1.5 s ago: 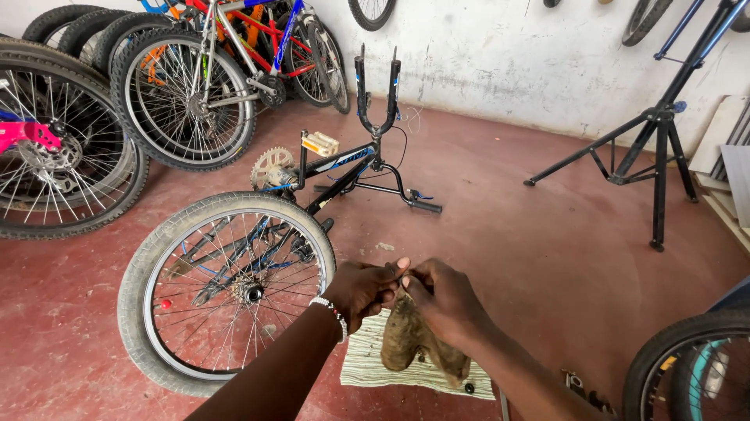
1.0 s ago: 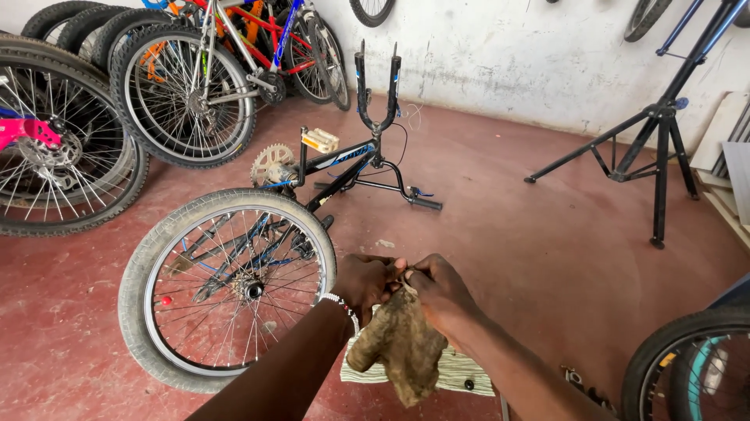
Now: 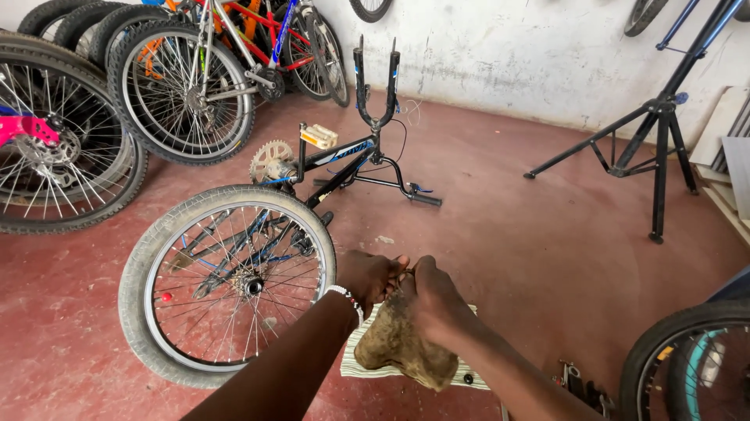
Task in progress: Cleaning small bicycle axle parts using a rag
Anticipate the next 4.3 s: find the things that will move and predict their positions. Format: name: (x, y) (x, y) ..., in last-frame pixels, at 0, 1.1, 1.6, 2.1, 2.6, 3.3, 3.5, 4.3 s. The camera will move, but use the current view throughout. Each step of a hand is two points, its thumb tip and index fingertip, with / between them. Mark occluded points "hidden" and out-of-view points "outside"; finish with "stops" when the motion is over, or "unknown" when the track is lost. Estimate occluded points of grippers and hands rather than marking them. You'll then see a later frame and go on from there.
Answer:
dirty brown rag: (402, 341) (429, 316) (413, 334) (436, 325) (403, 335) (457, 364) (409, 354) (414, 346)
black bicycle axle: (402, 276) (377, 299) (360, 331) (360, 328) (360, 324) (406, 305) (402, 287) (408, 268)
left hand: (403, 258)/(398, 274) (375, 243)/(388, 243) (403, 269)/(401, 278) (396, 279)/(393, 280) (399, 268)/(399, 267) (380, 238)/(404, 256) (379, 242)/(402, 257) (406, 247)/(405, 257)
right hand: (405, 282)/(416, 286) (436, 284)/(422, 269) (438, 262)/(419, 283) (428, 286)/(428, 275) (408, 285)/(419, 263) (424, 281)/(428, 280) (408, 283)/(408, 273) (415, 279)/(418, 264)

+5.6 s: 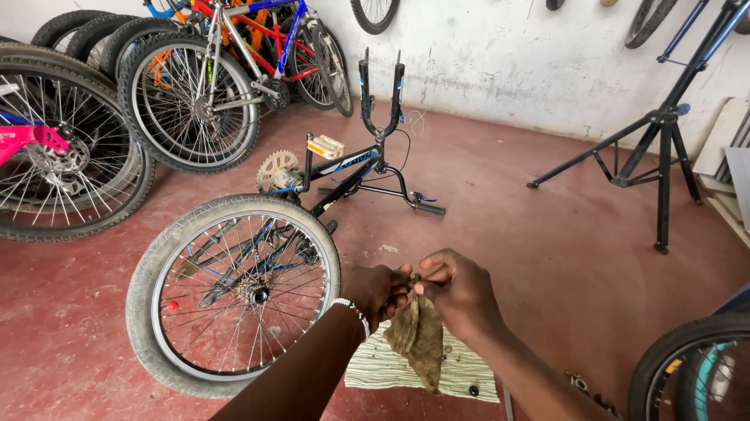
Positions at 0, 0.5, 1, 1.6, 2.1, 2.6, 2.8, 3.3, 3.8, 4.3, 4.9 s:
dirty brown rag: (417, 336) (424, 352) (408, 348) (395, 341) (434, 342) (386, 352) (394, 352) (406, 341) (397, 356) (412, 363) (409, 341)
black bicycle axle: (412, 281) (414, 281) (416, 282) (432, 308) (430, 308) (428, 309) (428, 311) (427, 314) (427, 318) (421, 309) (403, 298)
left hand: (407, 269)/(403, 282) (406, 276)/(406, 287) (420, 257)/(412, 279) (410, 261)/(407, 276) (405, 263)/(397, 282) (405, 260)/(408, 275) (405, 260)/(408, 277) (406, 268)/(400, 286) (404, 269)/(410, 276) (398, 263)/(411, 262) (377, 253)/(385, 256)
right hand: (421, 293)/(421, 275) (420, 291)/(422, 291) (425, 282)/(427, 283) (422, 277)/(420, 280) (410, 286)/(415, 281) (422, 279)/(419, 283) (423, 281)/(419, 284) (407, 289)/(414, 290) (422, 288)/(416, 293) (426, 294)/(418, 298) (422, 313)/(419, 315)

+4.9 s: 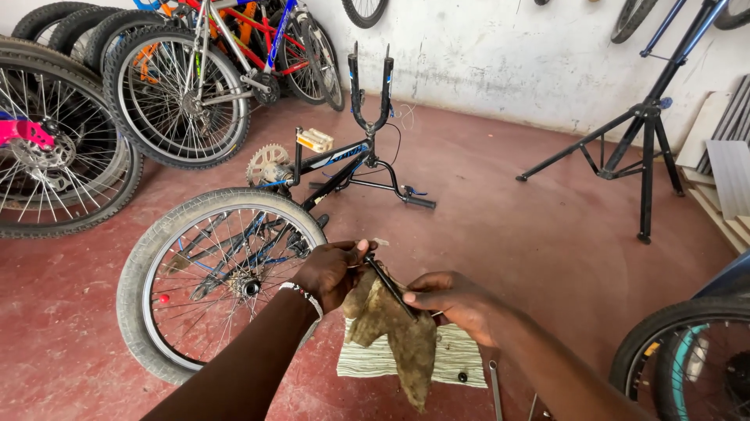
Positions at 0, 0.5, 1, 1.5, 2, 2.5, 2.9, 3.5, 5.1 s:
dirty brown rag: (395, 327) (389, 308) (400, 309) (434, 317) (448, 346) (440, 331) (440, 328) (442, 330) (403, 329)
black bicycle axle: (390, 287) (372, 273) (349, 263) (348, 258) (426, 300) (425, 292) (426, 301) (418, 280) (422, 297)
left hand: (364, 242)/(372, 246) (349, 230)/(342, 237) (317, 251)/(312, 234) (327, 227)/(323, 231) (393, 256)/(398, 266) (400, 251)/(402, 272) (404, 256)/(399, 276) (412, 249)/(399, 268) (408, 241)/(402, 263)
right hand: (408, 300)/(406, 302) (427, 309)/(434, 307) (435, 295)/(441, 301) (440, 272)/(443, 276) (420, 275)/(420, 270) (416, 275)/(414, 265) (408, 282)/(403, 273) (416, 270)/(418, 265) (417, 264)/(409, 267)

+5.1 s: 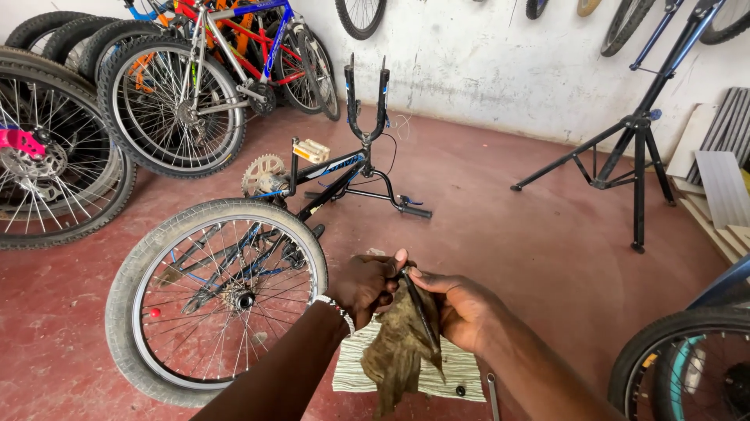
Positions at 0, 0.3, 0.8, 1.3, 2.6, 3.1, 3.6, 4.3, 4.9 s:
dirty brown rag: (401, 341) (417, 333) (392, 341) (406, 336) (419, 339) (429, 354) (388, 347) (414, 346) (402, 339)
black bicycle axle: (420, 309) (420, 317) (417, 315) (426, 311) (431, 313) (424, 327) (431, 308) (428, 326) (408, 322)
left hand: (405, 252)/(399, 274) (406, 259)/(392, 285) (408, 254)/(394, 279) (406, 260)/(406, 267) (406, 264)/(401, 276) (405, 281)/(397, 292) (397, 261)/(399, 274) (411, 267)/(402, 289) (385, 268)/(370, 295)
right hand: (414, 276)/(407, 278) (411, 283)/(414, 281) (417, 282)/(416, 280) (418, 281)/(412, 286) (422, 281)/(409, 284) (410, 296)/(419, 301) (419, 283)/(410, 286) (410, 291)/(419, 295) (395, 310)/(403, 306)

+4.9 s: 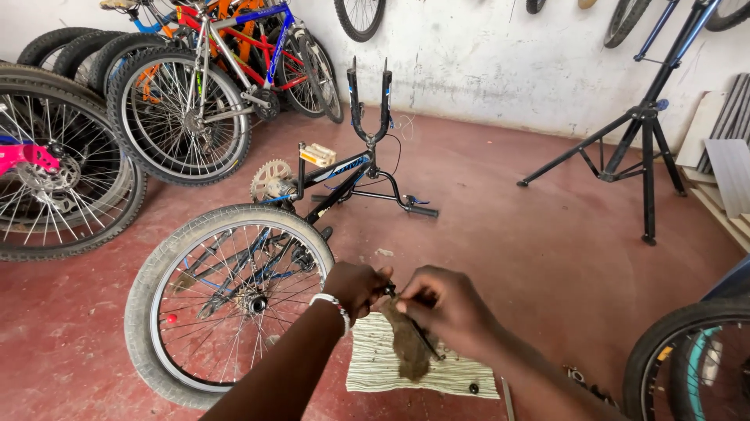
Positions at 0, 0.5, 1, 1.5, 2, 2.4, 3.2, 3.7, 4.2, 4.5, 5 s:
dirty brown rag: (408, 339) (433, 316) (408, 349) (403, 339) (416, 349) (405, 332) (406, 332) (415, 351) (400, 343) (421, 353) (402, 344)
black bicycle axle: (414, 323) (417, 304) (413, 295) (408, 304) (415, 326) (420, 308) (428, 313) (409, 330) (439, 313) (425, 336) (401, 341)
left hand: (390, 269)/(375, 297) (395, 263)/(398, 274) (396, 254)/(393, 280) (400, 263)/(391, 283) (402, 270)/(392, 285) (404, 262)/(399, 267) (400, 267)/(396, 270) (403, 276)/(395, 294) (405, 261)/(399, 278) (401, 287)/(394, 294) (384, 278)/(382, 291)
right hand: (400, 310)/(408, 306) (418, 279)/(424, 266) (411, 286)/(408, 279) (411, 290)/(408, 280) (410, 290)/(409, 281) (418, 273)/(415, 270) (419, 277)/(417, 272) (411, 295)/(406, 288) (426, 284)/(416, 278) (409, 299)/(409, 291) (403, 301)/(403, 299)

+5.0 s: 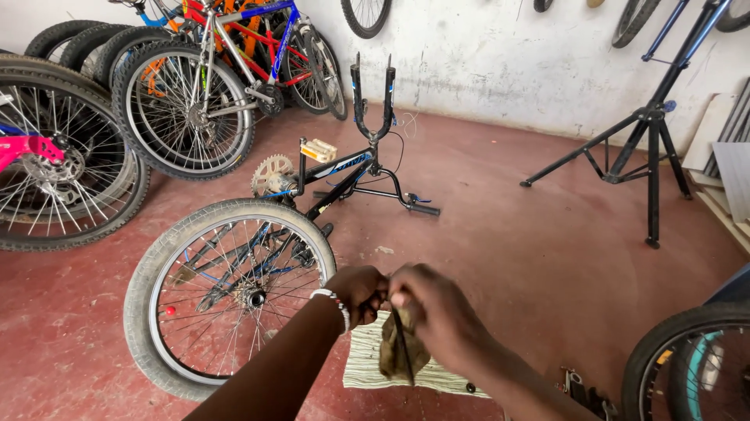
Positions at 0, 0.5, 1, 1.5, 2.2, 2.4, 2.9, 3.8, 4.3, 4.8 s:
dirty brown rag: (402, 345) (413, 305) (404, 346) (414, 329) (410, 309) (411, 315) (415, 308) (417, 322) (423, 319) (388, 320)
black bicycle axle: (401, 341) (392, 272) (394, 270) (423, 276) (404, 277) (407, 276) (418, 292) (410, 284) (429, 288) (449, 294)
left hand: (385, 278)/(383, 290) (385, 246)/(402, 265) (388, 255)/(403, 256) (405, 237)/(423, 250) (392, 245)/(403, 257) (400, 248)/(406, 252) (394, 248)/(411, 255) (411, 306)/(404, 303) (417, 288)/(415, 298) (370, 310)/(381, 280)
right hand: (403, 301)/(403, 300) (425, 279)/(419, 275) (408, 284)/(408, 301) (436, 293)/(424, 297) (431, 298)/(412, 301) (425, 300)/(410, 307) (431, 283)/(412, 290) (424, 291)/(416, 310) (443, 261)/(422, 290) (431, 281)/(429, 282)

